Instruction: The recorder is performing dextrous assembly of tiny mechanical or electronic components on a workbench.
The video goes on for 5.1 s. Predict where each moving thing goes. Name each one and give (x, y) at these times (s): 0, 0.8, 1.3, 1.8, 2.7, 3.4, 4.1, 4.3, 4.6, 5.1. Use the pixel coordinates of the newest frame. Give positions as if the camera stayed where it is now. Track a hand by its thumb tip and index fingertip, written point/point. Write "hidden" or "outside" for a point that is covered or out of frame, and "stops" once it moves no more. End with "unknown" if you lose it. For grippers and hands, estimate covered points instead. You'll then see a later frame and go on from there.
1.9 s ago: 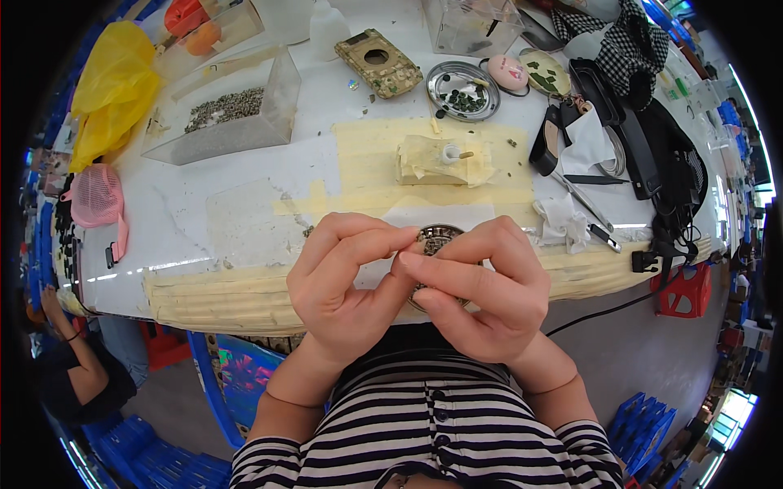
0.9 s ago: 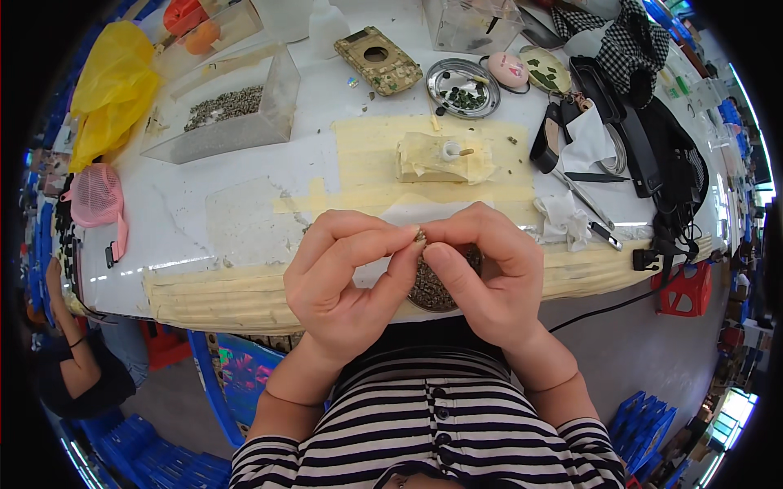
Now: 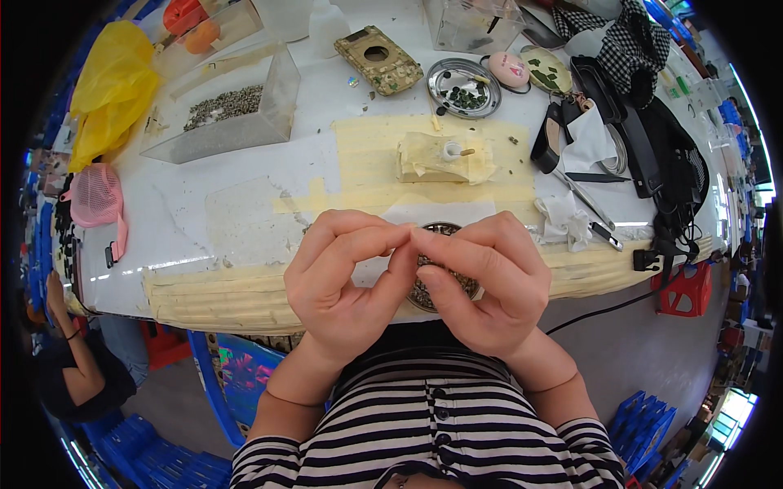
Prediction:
right hand: (422, 268)/(424, 234) (424, 261)/(425, 228) (428, 264)/(426, 236) (423, 278)/(423, 244) (421, 262)/(426, 233) (426, 268)/(432, 238) (423, 274)/(426, 247) (419, 265)/(425, 229) (422, 275)/(425, 249) (425, 273)/(434, 247)

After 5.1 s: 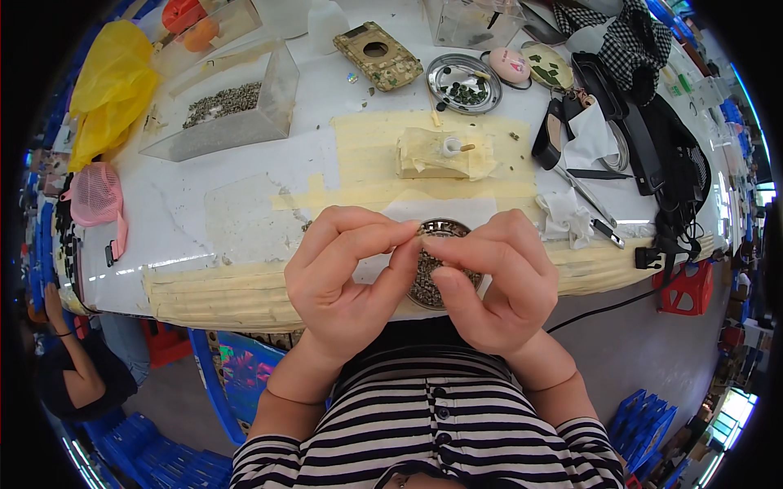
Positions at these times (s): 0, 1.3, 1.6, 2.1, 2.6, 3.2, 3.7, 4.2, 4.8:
glue applicator needle with tan handle: (466, 148) (466, 148) (466, 148) (466, 148) (466, 148) (466, 148) (466, 148) (466, 148) (487, 200)
right hand: (425, 271)/(434, 244) (426, 251)/(432, 232) (437, 246)/(443, 224) (435, 255)/(427, 225) (435, 254)/(423, 229) (445, 238)/(429, 238) (461, 242)/(446, 236) (486, 155)/(493, 142) (492, 193)/(497, 189)

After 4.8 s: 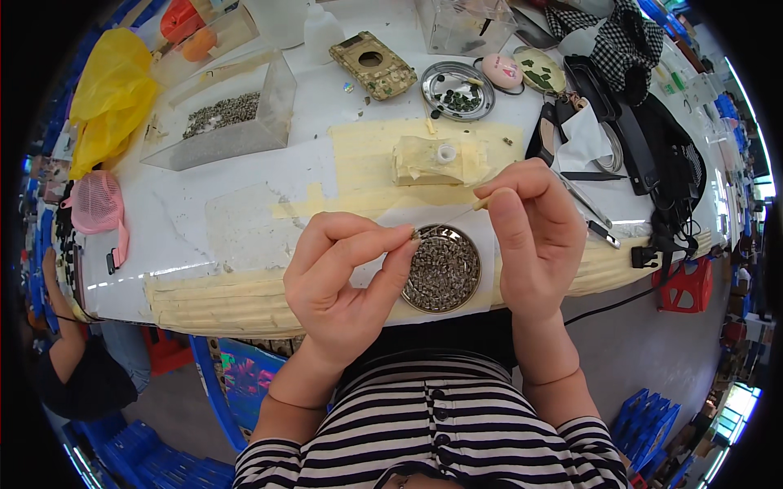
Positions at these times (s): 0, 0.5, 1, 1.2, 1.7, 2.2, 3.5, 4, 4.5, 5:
glue applicator needle with tan handle: (480, 204) (469, 207) (472, 202) (497, 165) (457, 141) stops
right hand: (484, 197)/(489, 194) (471, 198)/(479, 198) (479, 191)/(483, 193) (500, 162)/(507, 169) (426, 237)/(427, 230) (424, 259)/(423, 232) (420, 263)/(422, 237) (420, 266)/(427, 247) (415, 268)/(426, 246) (411, 264)/(425, 241)

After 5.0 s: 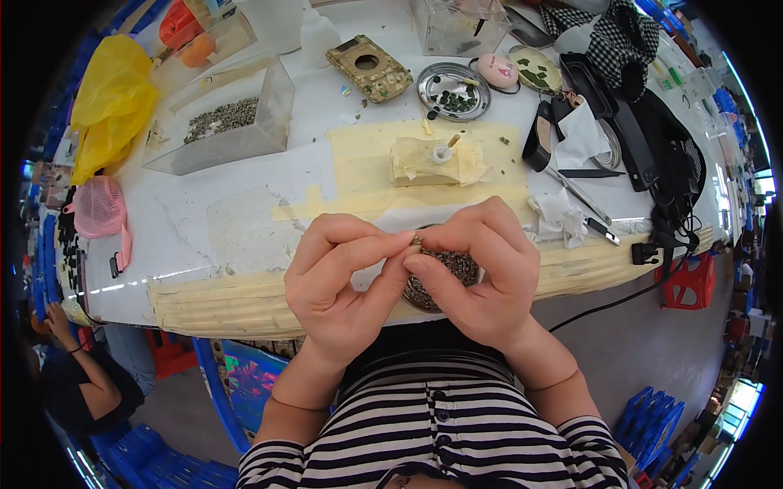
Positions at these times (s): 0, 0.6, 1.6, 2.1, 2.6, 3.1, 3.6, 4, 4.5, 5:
tiny camouflage model part: (416, 241) (394, 243) (407, 244) (413, 246) (410, 244) (419, 242) stops
left hand: (404, 254)/(403, 232) (392, 252)/(386, 236) (398, 253)/(395, 238) (404, 255)/(401, 240) (403, 250)/(400, 234) (410, 255)/(408, 239) stops
right hand: (410, 264)/(423, 242) (407, 258)/(412, 230) (417, 262)/(421, 244) (414, 263)/(415, 244) (431, 263)/(426, 244) (424, 253)/(430, 240) (432, 246)/(429, 248) (430, 247)/(432, 244) (426, 246)/(429, 243) (429, 243)/(437, 238)

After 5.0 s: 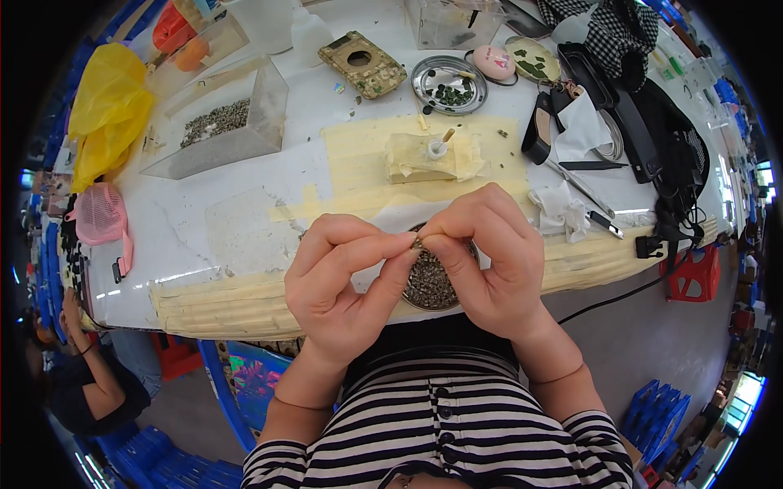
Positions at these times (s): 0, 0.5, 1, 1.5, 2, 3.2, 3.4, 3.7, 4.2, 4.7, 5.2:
tiny camouflage model part: (418, 243) (410, 242) (410, 241) (409, 241) (409, 241) (404, 238) stops
glue applicator needle with tan handle: (448, 136) (448, 136) (499, 179) (473, 220) (468, 218) (452, 145) stops
right hand: (426, 240)/(434, 234) (471, 142)/(477, 126) (501, 178)/(514, 168) (471, 216)/(481, 207) (467, 214)/(477, 205) (434, 235)/(433, 225) (427, 258)/(420, 240) (424, 258)/(420, 228) (417, 266)/(413, 234) (416, 273)/(405, 245) (415, 278)/(408, 251)

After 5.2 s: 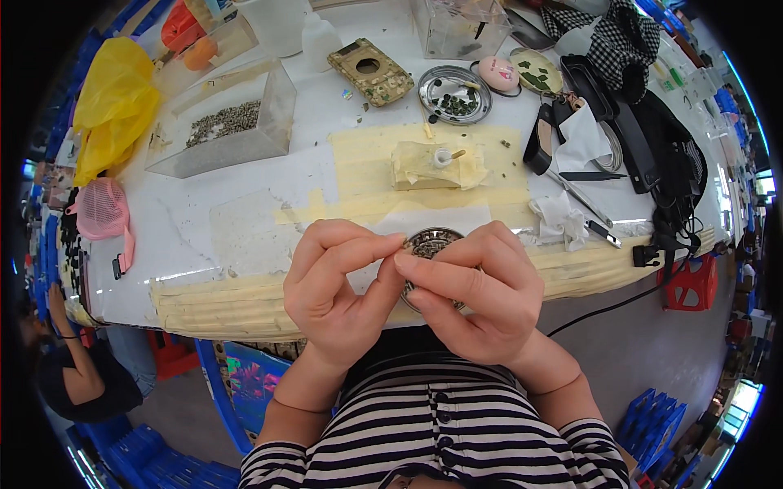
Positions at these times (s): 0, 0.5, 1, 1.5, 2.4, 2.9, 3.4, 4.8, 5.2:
tiny camouflage model part: (407, 244) (409, 245) (411, 244) (410, 243) (410, 245) (411, 245) (411, 243) (421, 249) (424, 250)
left hand: (399, 250)/(393, 233) (402, 252)/(396, 235) (403, 253)/(397, 237) (402, 254)/(396, 235) (403, 255)/(398, 236) (404, 255)/(399, 236) (403, 254)/(397, 235) (413, 257)/(408, 238) (414, 256)/(413, 241)
right hand: (419, 283)/(413, 256) (423, 275)/(421, 243) (420, 270)/(414, 238) (421, 268)/(416, 235) (423, 270)/(416, 240) (423, 270)/(416, 239) (427, 263)/(424, 236) (432, 251)/(434, 245) (434, 252)/(438, 250)

